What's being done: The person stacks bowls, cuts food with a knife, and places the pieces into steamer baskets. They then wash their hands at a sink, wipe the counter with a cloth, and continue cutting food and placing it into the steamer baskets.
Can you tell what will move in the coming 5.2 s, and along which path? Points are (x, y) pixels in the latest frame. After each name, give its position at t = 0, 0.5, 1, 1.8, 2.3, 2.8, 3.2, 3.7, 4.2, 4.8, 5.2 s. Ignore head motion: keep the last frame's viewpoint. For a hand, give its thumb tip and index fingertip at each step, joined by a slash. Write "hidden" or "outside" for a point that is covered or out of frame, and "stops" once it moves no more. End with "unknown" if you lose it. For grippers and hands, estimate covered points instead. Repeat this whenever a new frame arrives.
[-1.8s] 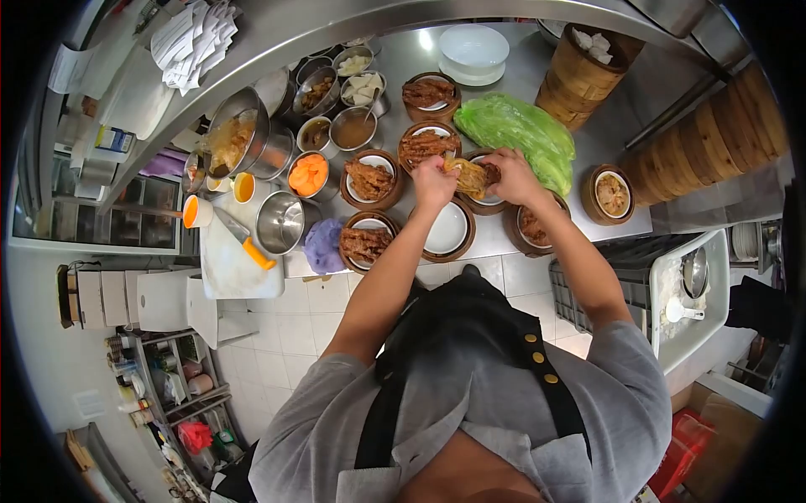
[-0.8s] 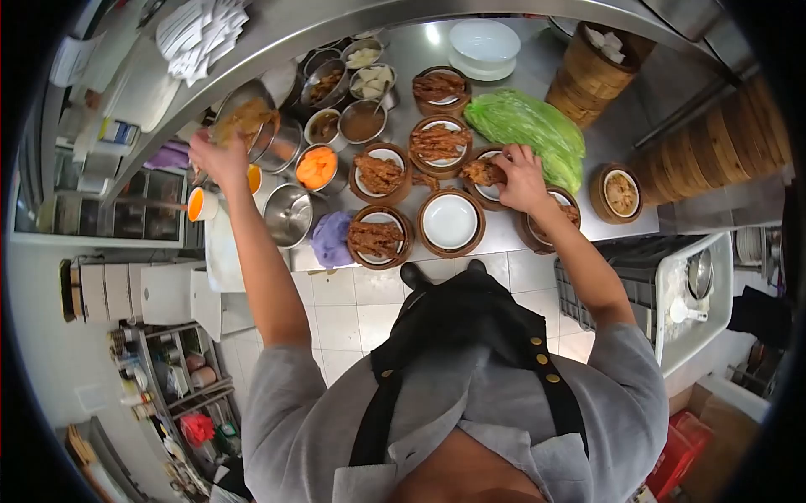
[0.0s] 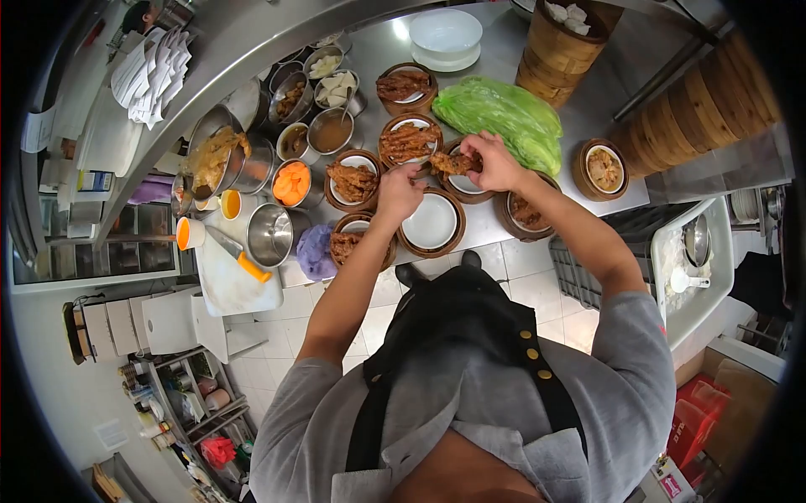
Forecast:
braised chicken foot: (448, 163) (447, 154) (463, 149) (444, 157) (448, 150) (401, 141) (328, 210) (325, 233) (359, 212) (464, 145) (475, 145)
braised chicken feet portion: (462, 165) (471, 160) (484, 171) (473, 165) (464, 165) stops
left hand: (422, 180)/(418, 164) (459, 155)/(448, 140) (468, 147)/(459, 134) (453, 155)/(443, 137) (459, 150)/(448, 126) (410, 136)/(404, 110) (327, 206)/(313, 174) (325, 229)/(311, 199) (359, 211)/(351, 183) (466, 144)/(455, 119) (469, 134)/(458, 121)
right hand: (475, 168)/(466, 149) (469, 163)/(468, 144) (472, 155)/(467, 137) (478, 158)/(471, 149) (463, 158)/(459, 148) (478, 162)/(471, 151) (394, 193)/(403, 185) (386, 199)/(395, 175) (468, 173)/(471, 171) (469, 163)/(475, 148) (482, 155)/(490, 135)

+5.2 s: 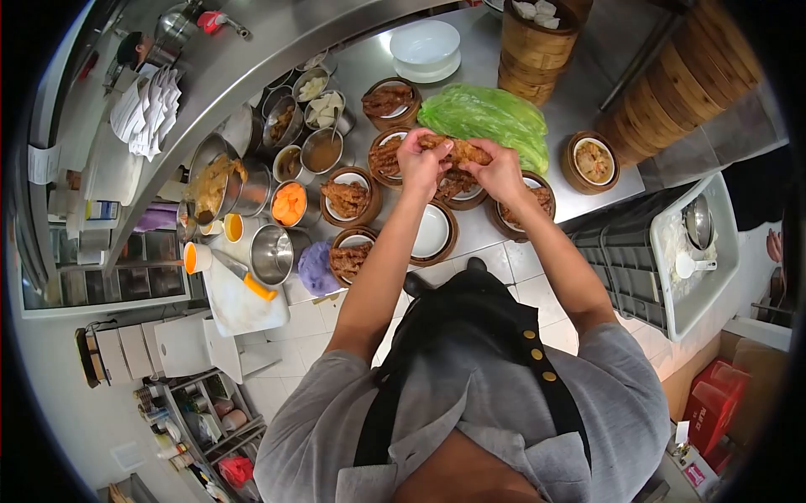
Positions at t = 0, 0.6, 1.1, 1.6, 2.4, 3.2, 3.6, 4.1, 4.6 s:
braised chicken foot: (456, 151) (444, 155) (446, 163) (443, 159) (454, 174) (456, 175) (453, 172) (452, 173) hidden
left hand: (449, 141)/(437, 129) (442, 142)/(434, 139) (433, 159)/(431, 155) (448, 157)/(438, 152) (425, 187)/(426, 169) (443, 193)/(428, 165) (442, 193)/(427, 166) (419, 196)/(404, 167) (240, 393)/(238, 382)
right hand: (464, 160)/(470, 140) (458, 156)/(457, 140) (464, 167)/(460, 151) (463, 166)/(468, 166) (478, 172)/(470, 155) (467, 153)/(452, 149) (480, 167)/(464, 142) (465, 151)/(444, 145) (252, 340)/(236, 325)

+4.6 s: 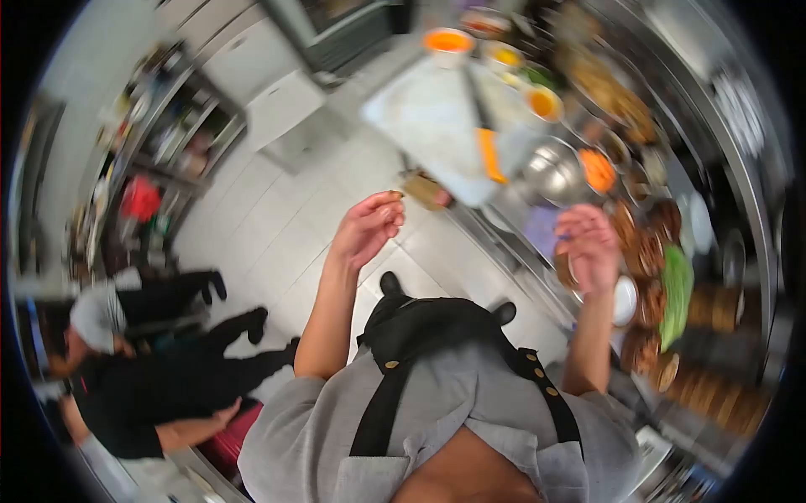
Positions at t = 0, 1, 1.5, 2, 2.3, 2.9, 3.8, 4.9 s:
left hand: (389, 207)/(399, 194) (242, 63)/(243, 61) outside outside outside outside outside outside
right hand: (577, 238)/(577, 205) (319, 4)/outside outside outside outside outside outside outside

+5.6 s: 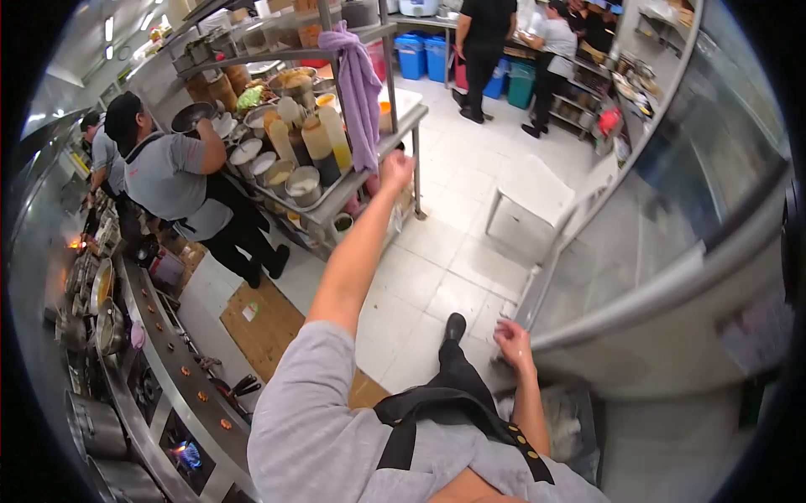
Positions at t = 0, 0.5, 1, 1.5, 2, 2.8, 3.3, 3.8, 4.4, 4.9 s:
sauce-stained plastic pouch: hidden hidden hidden hidden hidden hidden hidden hidden (403, 127) (380, 101)
long purple towel: (358, 94) (365, 106) (355, 106) (362, 113) stops
left hand: (412, 153)/(405, 157) (364, 96)/(376, 93) (351, 133)/(345, 139) (401, 64)/(392, 62) (333, 80)/(332, 81) (325, 89)/(319, 91) (355, 108)/(361, 109) (384, 144)/(385, 146) (398, 124)/(404, 129) (380, 100)/(378, 103)
right hand: (496, 332)/(498, 320) (390, 67)/(385, 57) (396, 55)/(367, 52) (392, 52)/(386, 52) (361, 61)/(359, 65) (336, 72)/(335, 77) (325, 81)/(327, 82) (339, 82)/(334, 87) (341, 83)/(341, 87) (355, 89)/(351, 93)

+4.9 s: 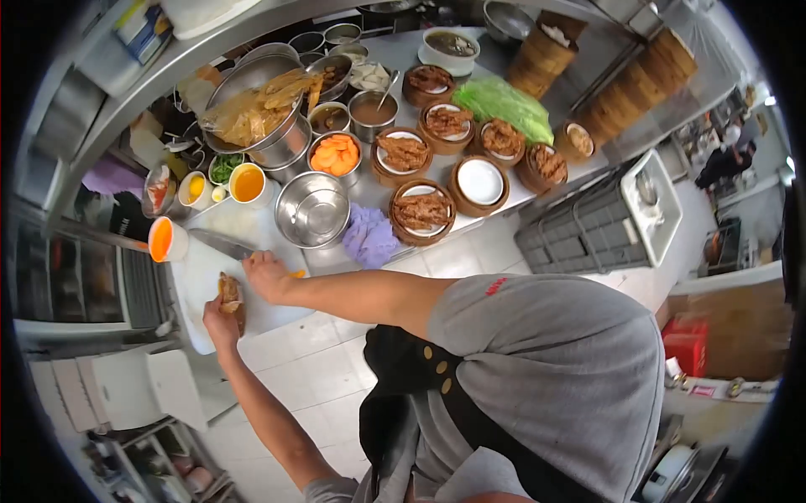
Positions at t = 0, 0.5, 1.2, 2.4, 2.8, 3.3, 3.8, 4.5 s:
sauce-stained plastic pouch: (230, 297) (216, 316) (213, 307) (460, 178) (479, 178) (485, 173) (491, 169) (472, 171)
orange-handled knife: (246, 254) (233, 285) (279, 338) (252, 255) stops
left hand: (229, 297)/(223, 287) (201, 295)/(198, 293) (198, 290)/(197, 287) (427, 133)/(422, 135) (463, 173)/(457, 163) (466, 169)/(461, 168) (459, 169)/(458, 172) (463, 170)/(458, 163)
right hand: (259, 269)/(254, 253) (240, 303)/(242, 303) (277, 348)/(280, 351) (480, 203)/(490, 178) (502, 183)/(501, 177) (510, 183)/(511, 174) (512, 154)/(508, 147) (510, 167)/(500, 161)

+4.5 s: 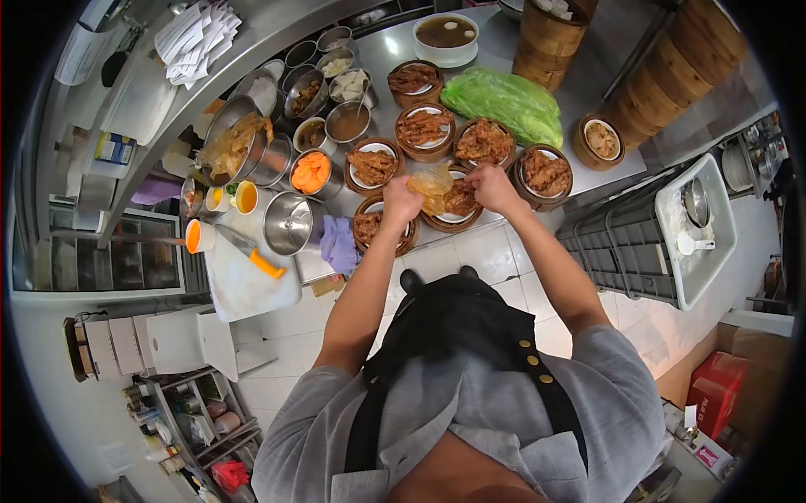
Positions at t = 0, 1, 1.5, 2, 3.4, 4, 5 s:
sauce-stained plastic pouch: (431, 189) (359, 173) (212, 139) (226, 141) hidden hidden hidden
braised chicken feet portion: (461, 197) (445, 198) (430, 202) (439, 200) (439, 200) hidden hidden
small purple cloth: (338, 244) (338, 244) (338, 244) (334, 242) (221, 314) (203, 357) (193, 351)
large steel mixing bowl: (233, 140) (233, 140) (233, 140) (233, 140) (233, 140) (202, 175) (130, 175)
left hand: (418, 188)/(418, 180) (350, 168)/(349, 150) (193, 132)/(194, 125) (226, 144)/(220, 120) (226, 311)/(226, 305) (205, 362)/(206, 359) (193, 347)/(196, 347)
right hand: (480, 182)/(468, 175) (425, 215)/(416, 198) (397, 198)/(390, 180) (337, 266)/(327, 249) (235, 179)/(259, 155) (222, 161)/(222, 164) (131, 173)/(132, 172)

